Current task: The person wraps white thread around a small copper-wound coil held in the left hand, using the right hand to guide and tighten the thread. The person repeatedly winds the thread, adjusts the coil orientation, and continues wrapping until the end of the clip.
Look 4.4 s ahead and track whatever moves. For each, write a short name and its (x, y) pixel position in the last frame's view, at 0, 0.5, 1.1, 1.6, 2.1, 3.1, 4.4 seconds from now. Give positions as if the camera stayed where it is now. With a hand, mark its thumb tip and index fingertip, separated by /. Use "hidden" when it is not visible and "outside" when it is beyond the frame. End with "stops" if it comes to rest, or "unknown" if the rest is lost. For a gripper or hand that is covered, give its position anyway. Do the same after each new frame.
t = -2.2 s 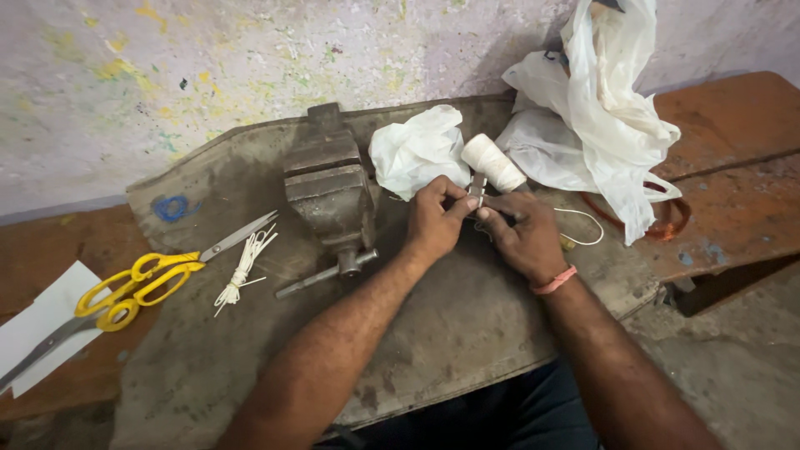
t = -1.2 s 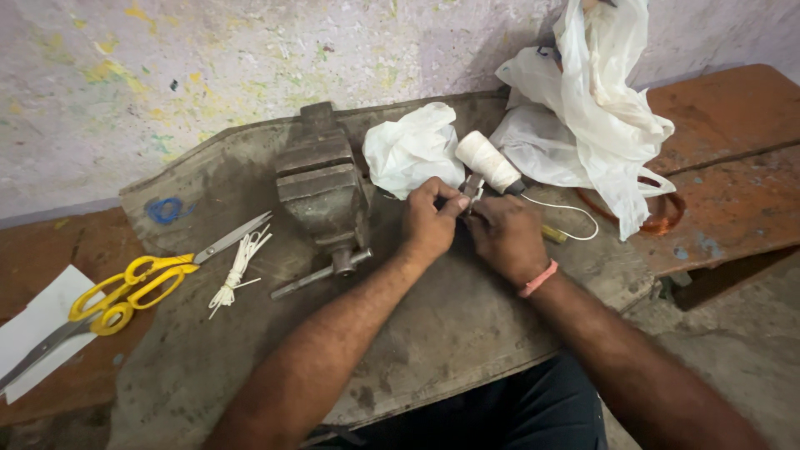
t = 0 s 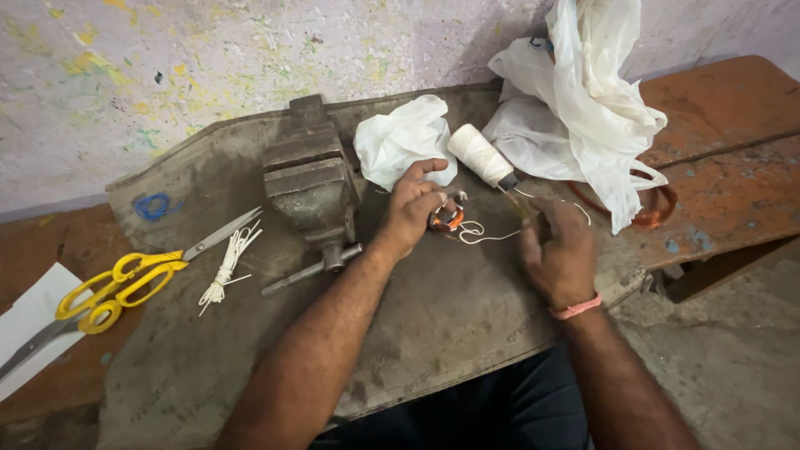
small copper-wound motor coil: (448, 212) (458, 199) (458, 199) (459, 199) (463, 203) (472, 204) (449, 203)
yellow-handled screwdriver: (524, 210) (491, 212) (479, 202) (482, 207) (486, 212) (501, 223) hidden
left hand: (442, 196)/(447, 167) (446, 197)/(449, 167) (451, 195)/(455, 172) (452, 194)/(456, 171) (449, 196)/(459, 165) (493, 172)/(470, 177) (438, 196)/(441, 184)
right hand: (529, 221)/(534, 204) (505, 227)/(505, 213) (494, 223)/(481, 204) (497, 232)/(480, 209) (499, 231)/(485, 209) (508, 246)/(500, 223) (470, 253)/(453, 227)

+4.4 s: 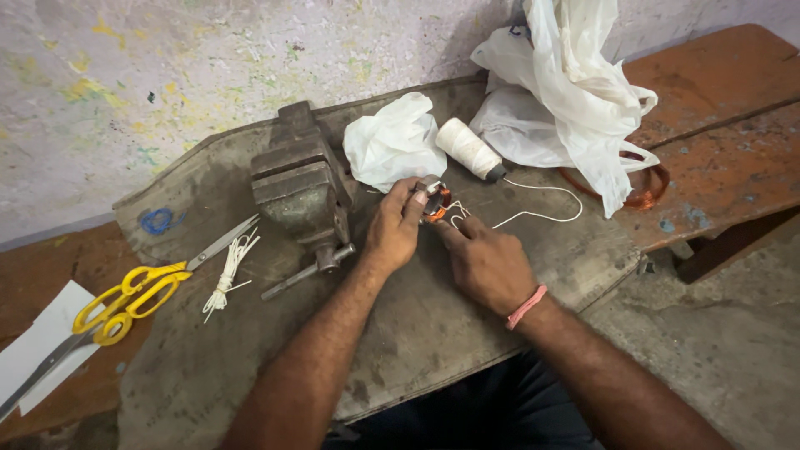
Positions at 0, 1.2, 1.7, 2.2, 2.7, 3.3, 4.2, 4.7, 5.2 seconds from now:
right hand: (456, 249)/(437, 224) (456, 245)/(446, 226) (459, 244)/(448, 227) (457, 243)/(446, 226) (454, 246)/(437, 224) (450, 242)/(443, 227) (450, 233)/(432, 215) stops

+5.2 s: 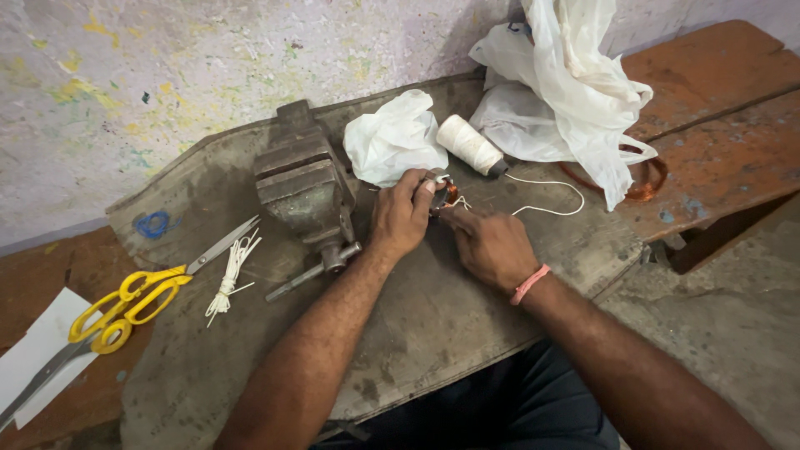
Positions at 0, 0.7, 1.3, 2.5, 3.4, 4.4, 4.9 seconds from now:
right hand: (456, 227)/(441, 212) (457, 228)/(441, 213) (460, 243)/(442, 218) (458, 228)/(444, 215) (457, 225)/(444, 213) (461, 234)/(446, 213) (458, 232)/(443, 213)

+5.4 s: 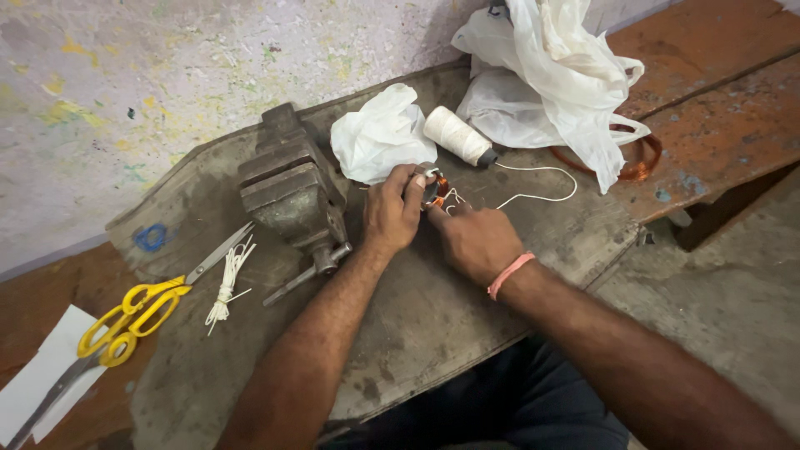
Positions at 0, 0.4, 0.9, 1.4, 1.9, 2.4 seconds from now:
right hand: (450, 229)/(437, 213) (447, 232)/(433, 214) (444, 226)/(436, 215) (446, 223)/(436, 211) (492, 203)/(485, 172) (438, 226)/(422, 207)

